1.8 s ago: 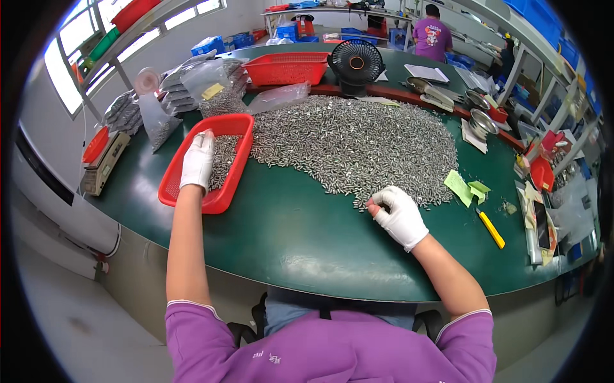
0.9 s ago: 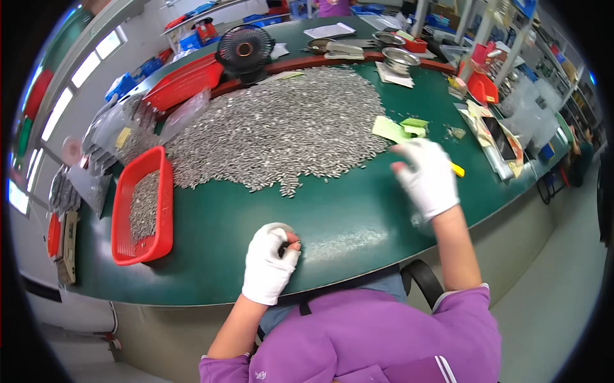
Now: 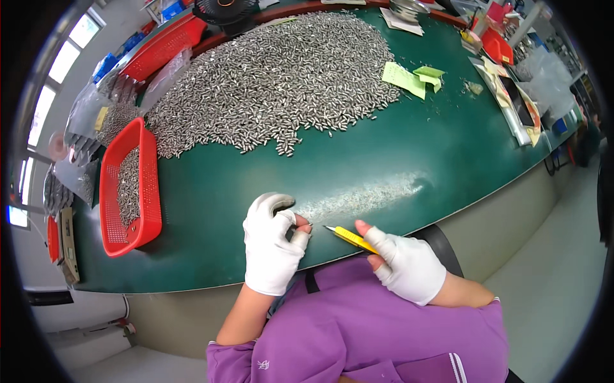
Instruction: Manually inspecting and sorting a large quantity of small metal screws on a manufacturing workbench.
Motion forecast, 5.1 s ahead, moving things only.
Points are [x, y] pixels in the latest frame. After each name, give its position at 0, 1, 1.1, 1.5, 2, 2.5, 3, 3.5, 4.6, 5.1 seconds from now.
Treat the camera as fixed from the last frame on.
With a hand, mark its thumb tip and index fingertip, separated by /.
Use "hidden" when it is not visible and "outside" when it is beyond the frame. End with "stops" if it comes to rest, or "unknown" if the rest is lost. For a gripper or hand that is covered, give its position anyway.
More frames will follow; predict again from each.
yellow utility knife: [355, 239] [333, 238] [333, 238] [329, 235] [325, 219] [453, 106] [428, 116] [404, 126] stops
small metal screw: [311, 225] [314, 233] [314, 233] [314, 234] [266, 232] hidden hidden hidden hidden hidden
left hand: [302, 229]/[296, 226] [306, 238]/[301, 240] [307, 238]/[302, 240] [306, 239]/[302, 239] [268, 235]/[257, 234] [263, 218]/[256, 215] [286, 162]/[297, 156] [279, 162]/[293, 155] [284, 168]/[293, 163] [284, 166]/[291, 169]
right hand: [372, 260]/[359, 219] [366, 269]/[339, 231] [366, 269]/[339, 231] [365, 268]/[336, 232] [322, 246]/[317, 240] [444, 113]/[433, 111] [383, 129]/[379, 116] [311, 147]/[310, 138] [322, 137]/[323, 133] [305, 151]/[303, 142]

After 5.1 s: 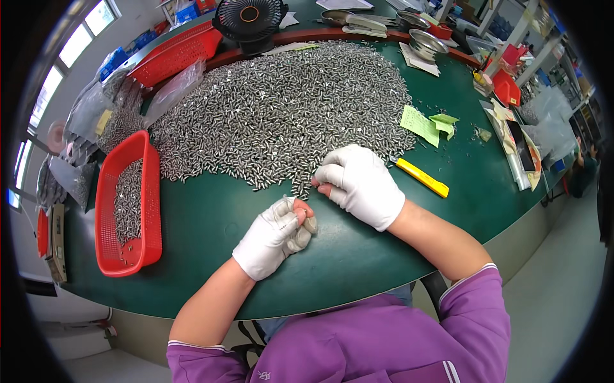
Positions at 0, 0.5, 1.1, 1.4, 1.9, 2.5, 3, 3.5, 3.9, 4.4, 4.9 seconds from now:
left hand: [301, 210]/[307, 211] [303, 207]/[311, 215] [311, 213]/[315, 225] [312, 215]/[316, 227] [309, 210]/[313, 216] [303, 210]/[311, 206] [308, 208]/[314, 205] [315, 215]/[317, 217] [299, 202]/[310, 214] [299, 211]/[304, 215] [297, 204]/[307, 215]
right hand: [322, 193]/[320, 184] [319, 204]/[317, 193] [319, 216]/[319, 209] [318, 216]/[317, 206] [404, 119]/[405, 114] [327, 189]/[329, 181] [325, 193]/[327, 184] [319, 211]/[315, 202] [337, 178]/[330, 170] [352, 180]/[351, 175] [337, 209]/[338, 201]

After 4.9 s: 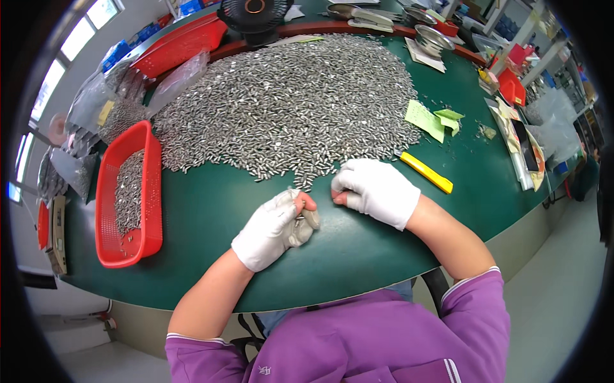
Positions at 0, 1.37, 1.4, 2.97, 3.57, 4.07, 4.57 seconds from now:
handful of small metal screws: [298, 219] [292, 205] [293, 205] hidden hidden [295, 213] hidden
left hand: [301, 195]/[310, 207] [290, 181]/[303, 186] [292, 182]/[304, 186] [313, 206]/[308, 200] [307, 202]/[307, 198] [297, 192]/[313, 192] [312, 206]/[315, 207]
right hand: [341, 202]/[342, 194] [335, 174]/[337, 172] [336, 175]/[338, 171] [336, 180]/[335, 173] [313, 205]/[312, 194] [351, 165]/[351, 161] [319, 207]/[316, 197]

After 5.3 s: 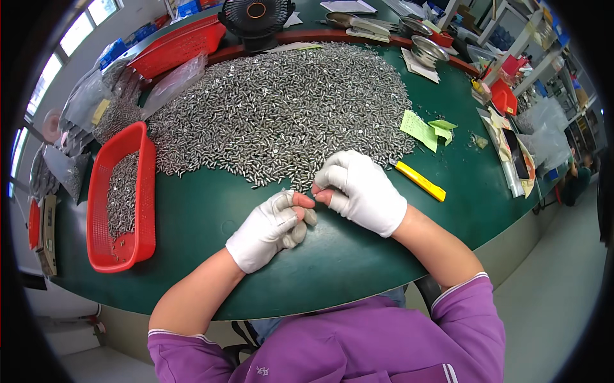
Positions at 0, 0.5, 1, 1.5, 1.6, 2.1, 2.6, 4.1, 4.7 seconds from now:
right hand: [320, 196]/[323, 188] [330, 180]/[330, 173] [320, 191]/[323, 180] [325, 181]/[326, 174] [330, 178]/[334, 173] [327, 183]/[330, 177] [324, 186]/[323, 179] [323, 183]/[325, 177] [322, 187]/[319, 180]

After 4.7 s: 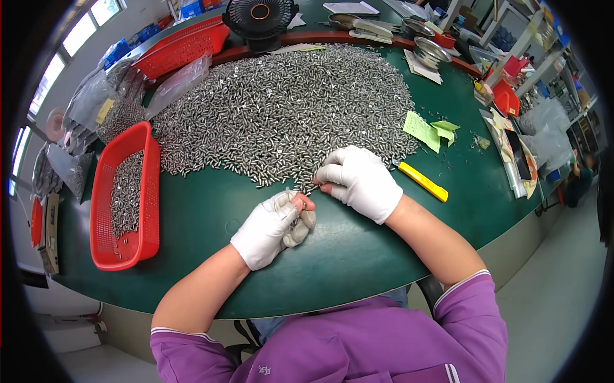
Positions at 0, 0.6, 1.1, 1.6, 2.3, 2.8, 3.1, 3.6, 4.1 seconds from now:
right hand: [325, 187]/[323, 180] [315, 207]/[315, 195] [333, 175]/[333, 167] [332, 179]/[337, 175] [326, 178]/[329, 171] [325, 184]/[328, 178] [312, 207]/[313, 199] [321, 192]/[322, 183] [311, 210]/[311, 198]

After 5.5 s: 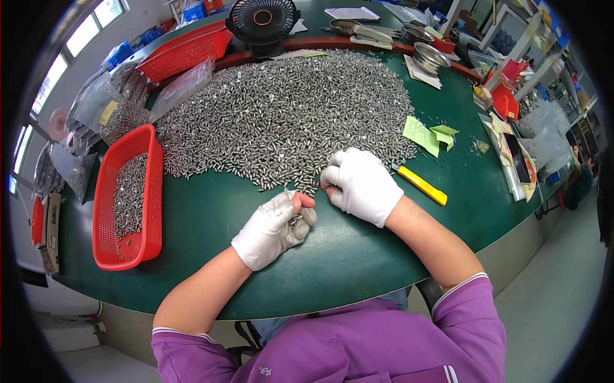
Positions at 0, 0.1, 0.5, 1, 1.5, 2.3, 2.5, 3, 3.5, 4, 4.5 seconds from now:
left hand: [297, 198]/[308, 203] [299, 200]/[310, 203] [309, 208]/[310, 207] [299, 200]/[308, 208] [307, 207]/[310, 204] [302, 204]/[310, 208] [309, 208]/[314, 209] [304, 205]/[315, 210] stops
right hand: [330, 190]/[330, 184] [325, 192]/[325, 183] [317, 210]/[315, 198] [337, 181]/[334, 175] [312, 212]/[311, 200] [316, 205]/[317, 194] [314, 209]/[316, 199] [323, 190]/[324, 181] [322, 189]/[324, 184] [310, 205]/[310, 197] [322, 196]/[321, 188]

